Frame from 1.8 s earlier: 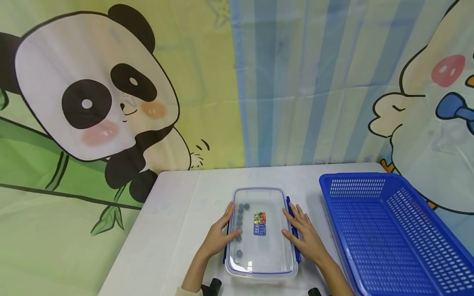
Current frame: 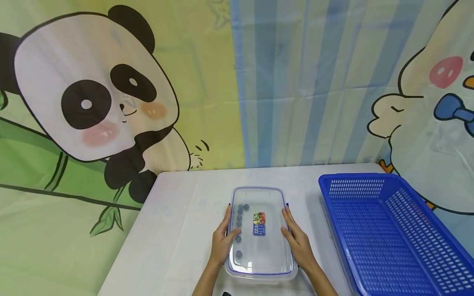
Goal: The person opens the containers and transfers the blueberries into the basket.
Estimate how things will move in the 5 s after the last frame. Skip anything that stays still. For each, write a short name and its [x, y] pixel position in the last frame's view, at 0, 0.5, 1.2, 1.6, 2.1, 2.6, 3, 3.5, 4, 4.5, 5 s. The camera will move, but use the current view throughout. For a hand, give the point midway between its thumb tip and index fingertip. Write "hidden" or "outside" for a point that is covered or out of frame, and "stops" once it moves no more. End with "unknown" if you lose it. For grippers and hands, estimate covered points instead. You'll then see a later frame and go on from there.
clear plastic lid with blue rim and label: [259, 227] [260, 226] [228, 214] [170, 241] [172, 237] [178, 236] stops
left hand: [233, 219] [233, 218] [199, 206] [144, 232] [149, 229] [157, 227] [160, 226] [162, 228] [161, 226] [187, 210] [223, 216]
right hand: [281, 219] [283, 219] [253, 203] [196, 230] [193, 230] [198, 230] [201, 229] [200, 230] [197, 233] [243, 212] [291, 221]

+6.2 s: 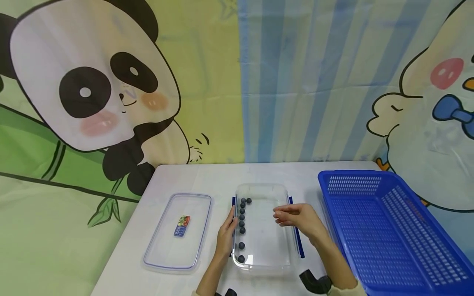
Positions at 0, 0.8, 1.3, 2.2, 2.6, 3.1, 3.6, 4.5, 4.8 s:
blueberry: [241, 259] [241, 259] [241, 259] hidden hidden [246, 261] [253, 244] [322, 196] [351, 201]
right hand: [273, 212] [248, 247] [244, 254] [243, 262] [243, 264] [243, 260] [250, 242] [321, 196] [350, 201]

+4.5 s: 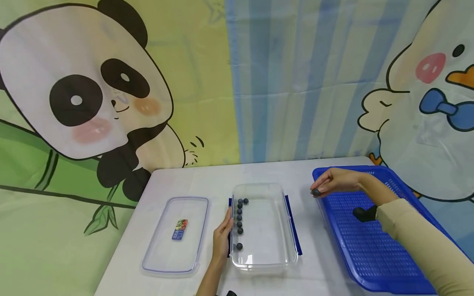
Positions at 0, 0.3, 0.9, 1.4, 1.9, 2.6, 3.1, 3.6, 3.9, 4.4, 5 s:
blueberry: [315, 192] [344, 196] [353, 216] [352, 220] [346, 229] stops
right hand: [316, 192] [344, 197] [355, 215] [358, 217] [351, 200] [269, 203] [246, 233] [243, 242] [242, 246] [241, 248] [239, 249]

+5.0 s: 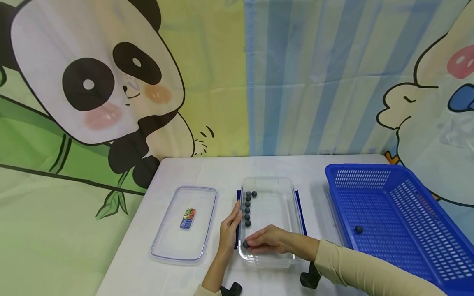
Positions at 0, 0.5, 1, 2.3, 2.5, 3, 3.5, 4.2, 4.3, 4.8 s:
blueberry: [246, 244] [245, 245] [263, 224] [371, 223] [373, 225] [375, 226] [352, 222] hidden hidden hidden
right hand: [246, 243] [245, 244] [263, 224] [376, 221] [378, 224] [381, 225] [377, 208] [286, 193] [273, 196] [249, 206]

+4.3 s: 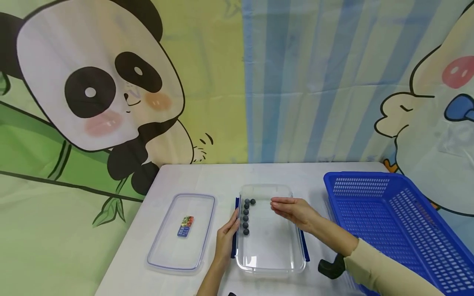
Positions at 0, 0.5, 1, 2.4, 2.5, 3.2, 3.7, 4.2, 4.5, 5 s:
blueberry: [246, 232] [246, 232] [246, 232] [245, 231] [244, 231] [244, 228] [260, 211] [304, 207] [332, 207] [369, 215]
right hand: [271, 203] [248, 213] [246, 220] [245, 231] [245, 231] [244, 227] [260, 211] [305, 207] [336, 207] [373, 215]

